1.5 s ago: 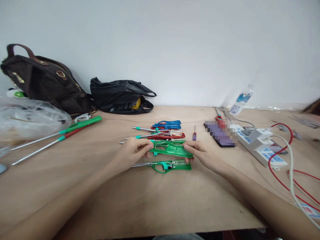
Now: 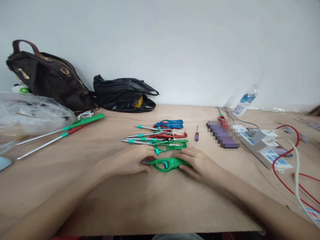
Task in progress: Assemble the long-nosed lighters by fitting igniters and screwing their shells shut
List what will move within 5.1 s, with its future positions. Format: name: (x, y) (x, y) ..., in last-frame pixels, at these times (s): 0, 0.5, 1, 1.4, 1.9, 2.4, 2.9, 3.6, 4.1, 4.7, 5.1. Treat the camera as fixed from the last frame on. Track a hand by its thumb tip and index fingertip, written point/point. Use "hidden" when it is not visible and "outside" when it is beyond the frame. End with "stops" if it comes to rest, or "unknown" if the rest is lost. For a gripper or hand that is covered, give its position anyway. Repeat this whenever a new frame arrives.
green lighter shell half: (171, 163) (172, 163) (172, 164) (172, 159) (171, 158) (173, 168) (177, 158) (174, 163) (173, 167) (172, 169) (173, 153)
green long-nosed lighter body: (158, 163) (158, 163) (158, 163) (160, 157) (163, 156) (171, 167) (174, 157) (170, 162) (171, 166) (170, 169) (159, 151)
right hand: (179, 166)/(172, 161) (179, 167)/(172, 161) (179, 168)/(174, 161) (181, 166)/(179, 159) (183, 162)/(179, 161) (174, 170)/(177, 172) (179, 160)/(182, 161) (176, 166)/(179, 169) (174, 170)/(177, 173) (174, 170)/(176, 176) (177, 159)/(181, 156)

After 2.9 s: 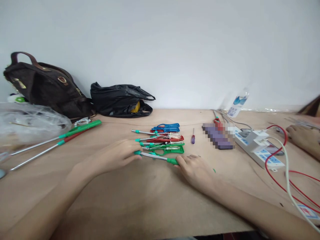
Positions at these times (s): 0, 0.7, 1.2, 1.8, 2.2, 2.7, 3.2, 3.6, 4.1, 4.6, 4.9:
green lighter shell half: (174, 162) (171, 167) (170, 171) (169, 173) (170, 157) (171, 171) (171, 167) stops
green long-nosed lighter body: (171, 161) (167, 166) (168, 170) (167, 173) (156, 155) (156, 173) (145, 170) stops
left hand: (140, 155)/(142, 156) (161, 168)/(158, 167) (163, 168)/(162, 172) (166, 171)/(162, 176) (154, 157)/(154, 157) (161, 177)/(168, 171) (166, 176)/(176, 175) (165, 173)/(171, 174) stops
right hand: (176, 164)/(179, 165) (173, 170)/(176, 172) (171, 174)/(175, 177) (171, 174)/(173, 180) (174, 163)/(178, 159) (183, 151)/(181, 151) (205, 159)/(202, 162) (198, 159)/(197, 163) (178, 164)/(179, 166) (176, 167)/(178, 166) (197, 140)/(191, 140)

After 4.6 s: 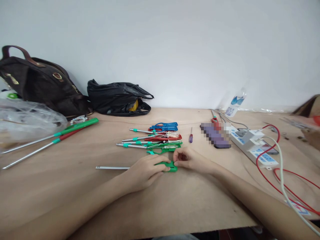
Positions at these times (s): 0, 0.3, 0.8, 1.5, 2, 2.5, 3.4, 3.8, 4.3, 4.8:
small purple screwdriver: (190, 137) (191, 138) (194, 130) (183, 142) (183, 141) (184, 141) (173, 144) (174, 142) (176, 147) (177, 149)
right hand: (173, 165)/(175, 165) (194, 139)/(188, 139) (196, 128)/(195, 127) (187, 139)/(184, 139) (187, 137)/(184, 137) (188, 137)/(185, 137) (171, 143)/(168, 141) (170, 141)/(174, 143) (174, 141)/(179, 144) (172, 142)/(179, 144)

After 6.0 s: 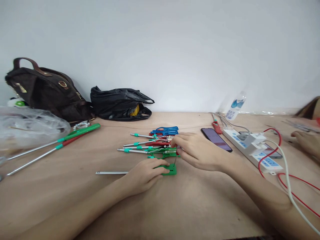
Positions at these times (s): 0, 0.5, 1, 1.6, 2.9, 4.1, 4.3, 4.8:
right hand: (175, 149)/(174, 152) (173, 148)/(171, 153) (170, 150)/(175, 150) (174, 149)/(175, 151) (172, 151)/(178, 150) (172, 155)/(179, 150) (173, 151)/(175, 155) (166, 152)/(169, 151)

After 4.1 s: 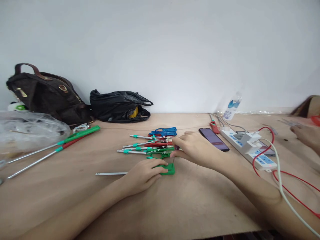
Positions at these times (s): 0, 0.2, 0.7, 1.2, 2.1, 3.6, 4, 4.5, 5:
green lighter shell half: (168, 169) (168, 169) (168, 169) (168, 169) (168, 169) (168, 170) (168, 170) (168, 170) (157, 165)
small purple screwdriver: (175, 151) (173, 157) (171, 149) (173, 149) (172, 152) (171, 151) (172, 154) (171, 149) (192, 132)
left hand: (160, 174)/(168, 174) (160, 175)/(168, 175) (160, 174)/(167, 175) (160, 174)/(167, 174) (161, 174)/(168, 175) (161, 175)/(168, 174) (161, 175)/(168, 175) (160, 175)/(167, 175) (152, 170)/(161, 170)
right hand: (170, 155)/(176, 150) (170, 151)/(172, 154) (163, 152)/(167, 151) (169, 151)/(170, 153) (164, 152)/(168, 156) (167, 150)/(164, 154) (171, 154)/(168, 154) (168, 148)/(168, 147) (189, 120)/(191, 123)

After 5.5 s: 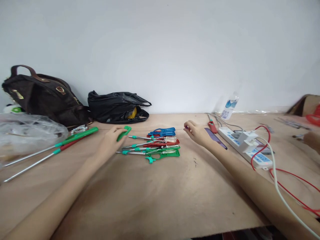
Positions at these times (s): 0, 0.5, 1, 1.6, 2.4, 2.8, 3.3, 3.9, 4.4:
green lighter shell half: (123, 133) (120, 136) (117, 138) stops
green long-nosed lighter body: (116, 140) (114, 142) (104, 150) stops
small purple screwdriver: (187, 128) (188, 142) (187, 137) stops
green lighter shell half: (165, 154) (165, 154) (163, 154) (163, 154) (166, 164) stops
teal lighter trigger: (150, 160) (150, 160) (150, 160) (144, 163) (143, 165) stops
left hand: (127, 134)/(128, 132) (123, 137)/(125, 134) (140, 144)/(141, 147) (146, 155)/(146, 158) (146, 154)/(146, 156) (145, 155)/(145, 158) (145, 156)/(146, 159) (140, 161)/(142, 166) (142, 152)/(147, 155)
right hand: (185, 129)/(184, 130) (191, 146)/(188, 147) (175, 158)/(174, 155) (178, 149)/(179, 153) (177, 152)/(177, 152) (178, 149)/(175, 149) (177, 151)/(175, 151) (171, 159)/(171, 160) (175, 154)/(171, 155)

